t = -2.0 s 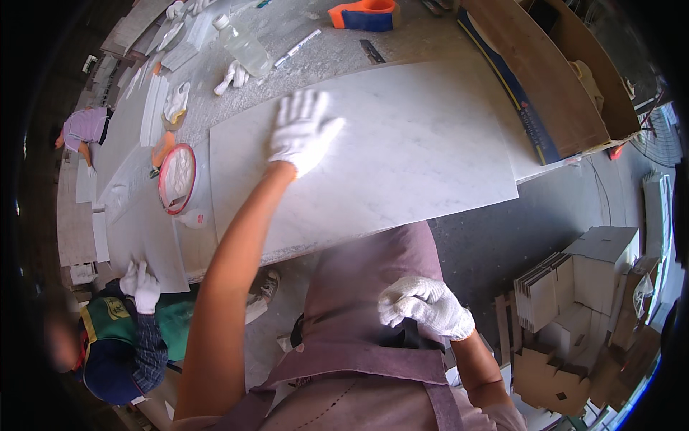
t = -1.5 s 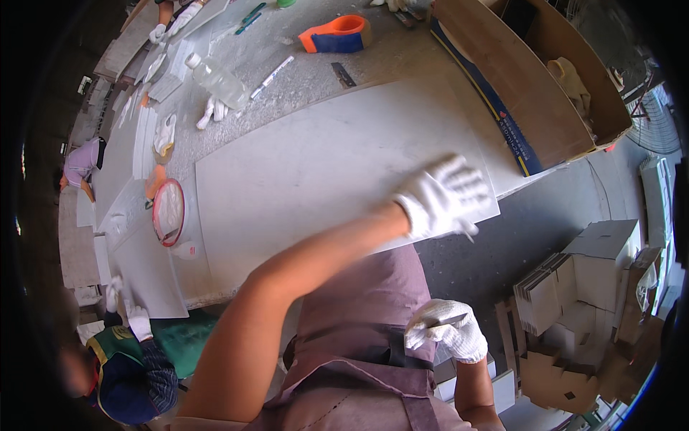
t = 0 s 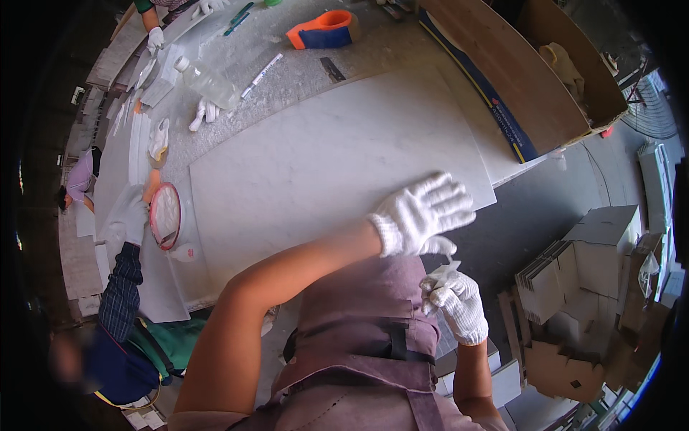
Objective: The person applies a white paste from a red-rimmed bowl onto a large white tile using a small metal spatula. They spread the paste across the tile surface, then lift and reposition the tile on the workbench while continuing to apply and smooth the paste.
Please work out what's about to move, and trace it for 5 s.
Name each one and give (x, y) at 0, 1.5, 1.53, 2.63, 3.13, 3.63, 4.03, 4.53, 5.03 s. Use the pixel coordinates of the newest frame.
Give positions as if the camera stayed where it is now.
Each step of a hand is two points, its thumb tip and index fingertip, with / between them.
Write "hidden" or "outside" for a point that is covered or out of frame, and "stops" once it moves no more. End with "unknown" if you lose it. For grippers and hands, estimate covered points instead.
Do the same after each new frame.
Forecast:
small flat metal spatula blade: (449, 269) (475, 165) (472, 160) (441, 146) (444, 145) (436, 147) (439, 143) (474, 145) (416, 135)
left hand: (449, 253)/(469, 211) (401, 248)/(404, 214) (393, 247)/(394, 212) (363, 235)/(358, 208) stops
right hand: (431, 294)/(424, 289) (484, 189)/(488, 161) (482, 184)/(486, 158) (459, 166)/(454, 143) (465, 166)/(456, 141) (460, 163)/(451, 142) (461, 162)/(449, 139) (476, 168)/(476, 145) (421, 157)/(419, 131)

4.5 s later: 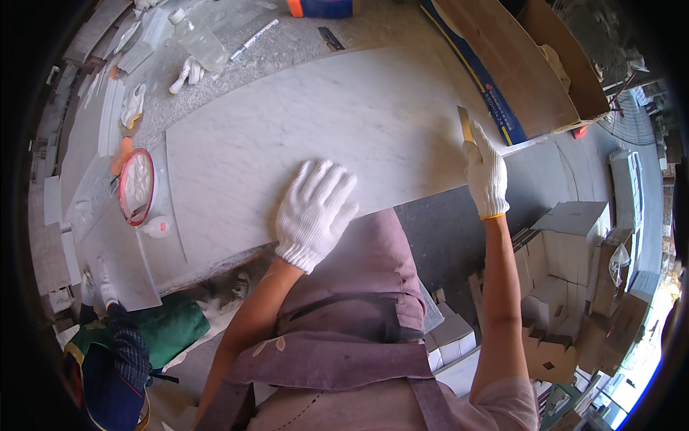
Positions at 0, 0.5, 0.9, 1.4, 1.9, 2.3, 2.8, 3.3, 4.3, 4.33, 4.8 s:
small flat metal spatula blade: (465, 124) (413, 109) (450, 99) (430, 52) (392, 98) (411, 89) (329, 201) (461, 112) (447, 96) (447, 94) (438, 89)
left hand: (351, 205)/(350, 177) (352, 205)/(349, 177) (330, 195)/(326, 168) (326, 190)/(322, 164) (329, 188)/(324, 161) (329, 186)/(322, 161) (278, 177)/(275, 158) stops
right hand: (466, 146)/(467, 125) (417, 129)/(416, 105) (448, 113)/(458, 99) (429, 62)/(435, 53) (411, 119)/(402, 97) (419, 112)/(414, 92) (352, 207)/(326, 179) (463, 126)/(466, 108) (455, 110)/(451, 91) (455, 107)/(451, 88) (457, 106)/(448, 86)

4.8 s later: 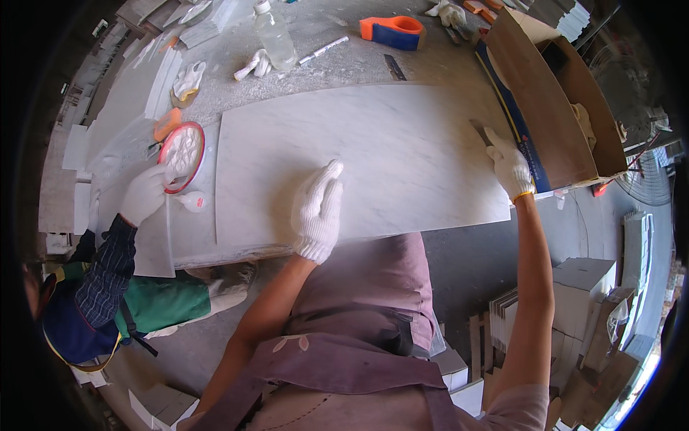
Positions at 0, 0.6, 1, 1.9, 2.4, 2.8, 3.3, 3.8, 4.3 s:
small flat metal spatula blade: (480, 133) (415, 178) (399, 172) (417, 140) (335, 128) (254, 231) (396, 131) (358, 161) (353, 156)
left hand: (333, 183)/(334, 165) (327, 177)/(328, 161) (247, 205)/(248, 188) (244, 226)/(237, 212) (243, 226)/(236, 211) (239, 230)/(226, 214) stops
right hand: (495, 151)/(489, 131) (437, 198)/(424, 176) (417, 198)/(409, 171) (421, 160)/(420, 136) (345, 149)/(344, 126) (277, 226)/(259, 220) (407, 152)/(405, 131) (379, 180)/(367, 156) (369, 177)/(355, 152)

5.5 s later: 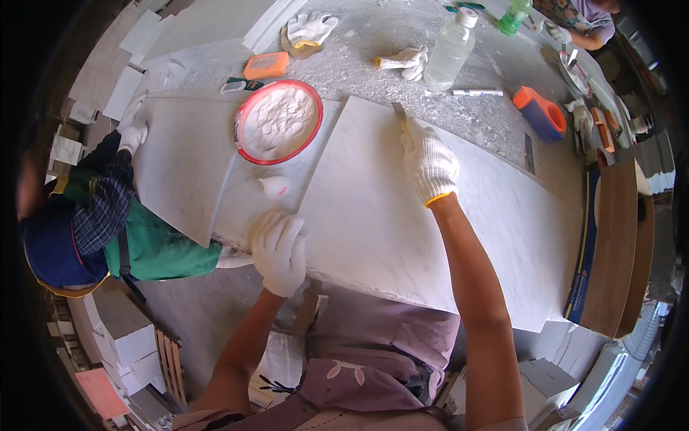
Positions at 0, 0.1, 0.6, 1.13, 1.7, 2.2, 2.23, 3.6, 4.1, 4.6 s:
small flat metal spatula blade: (402, 117) (385, 114) (320, 214) (492, 256) (399, 317) (385, 319) (384, 320) hidden (451, 349) (468, 356)
left hand: (297, 239)/(296, 220) (298, 239)/(297, 221) (291, 236)/(285, 216) (292, 228)/(286, 210) (327, 259)/(326, 236) (341, 226)/(334, 200) (340, 227)/(333, 201) (442, 257)/(454, 226) (516, 266)/(528, 229) (507, 255)/(526, 230)
right hand: (404, 139)/(406, 116) (390, 132)/(386, 104) (347, 235)/(329, 213) (479, 285)/(486, 258) (412, 340)/(414, 313) (400, 347)/(401, 312) (399, 348)/(401, 312) (445, 385)/(433, 379) (461, 369)/(437, 360) (462, 380)/(459, 342)

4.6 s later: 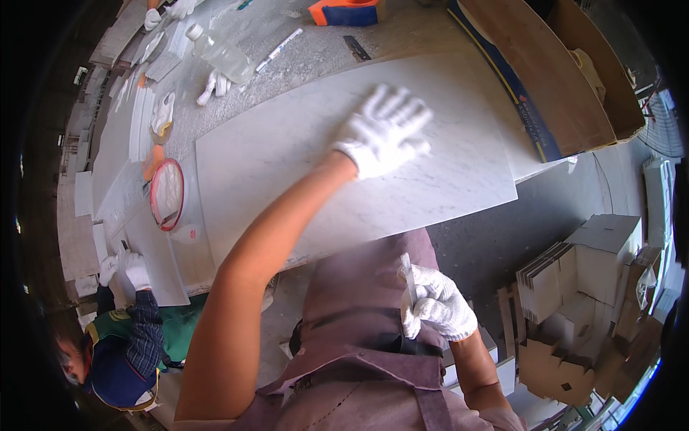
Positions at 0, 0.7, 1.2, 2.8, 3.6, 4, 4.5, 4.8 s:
small flat metal spatula blade: (409, 280) (436, 250) (432, 255) hidden hidden (327, 195) (328, 201) (311, 201)
small white and dark scraper piece: (144, 192) (144, 192) (144, 192) (144, 192) (144, 192) (144, 192) (154, 187) (175, 183)
left hand: (414, 148)/(418, 111) (468, 98)/(464, 68) (489, 211)/(495, 169) (333, 285)/(336, 278) (203, 257)/(194, 238) (145, 199)/(139, 191) (154, 187)/(151, 184) (142, 188)/(138, 191)
right hand: (415, 311)/(391, 270) (443, 276)/(417, 243) (434, 295)/(410, 255) (373, 298)/(371, 285) (382, 238)/(382, 225) (345, 207)/(341, 199) (346, 210)/(336, 198) (327, 201)/(321, 195)

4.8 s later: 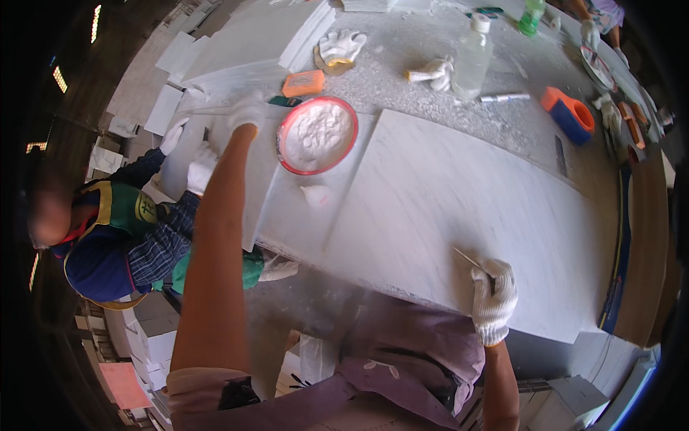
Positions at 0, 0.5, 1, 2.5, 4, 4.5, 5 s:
small flat metal spatula blade: (468, 260) (456, 300) (443, 335) (438, 329) stops
small white and dark scraper piece: (318, 124) (472, 218) (507, 257) (349, 227) (399, 280) (377, 240) (387, 258)
left hand: (265, 96)/(257, 95) (442, 212)/(450, 191) (485, 238)/(494, 236) (339, 229)/(335, 215) (372, 266)/(377, 260) (357, 241)/(361, 229) (370, 258)/(369, 253)
right hand: (481, 269)/(483, 263) (459, 305)/(459, 301) (453, 345)/(456, 338) (449, 343)/(450, 336) stops

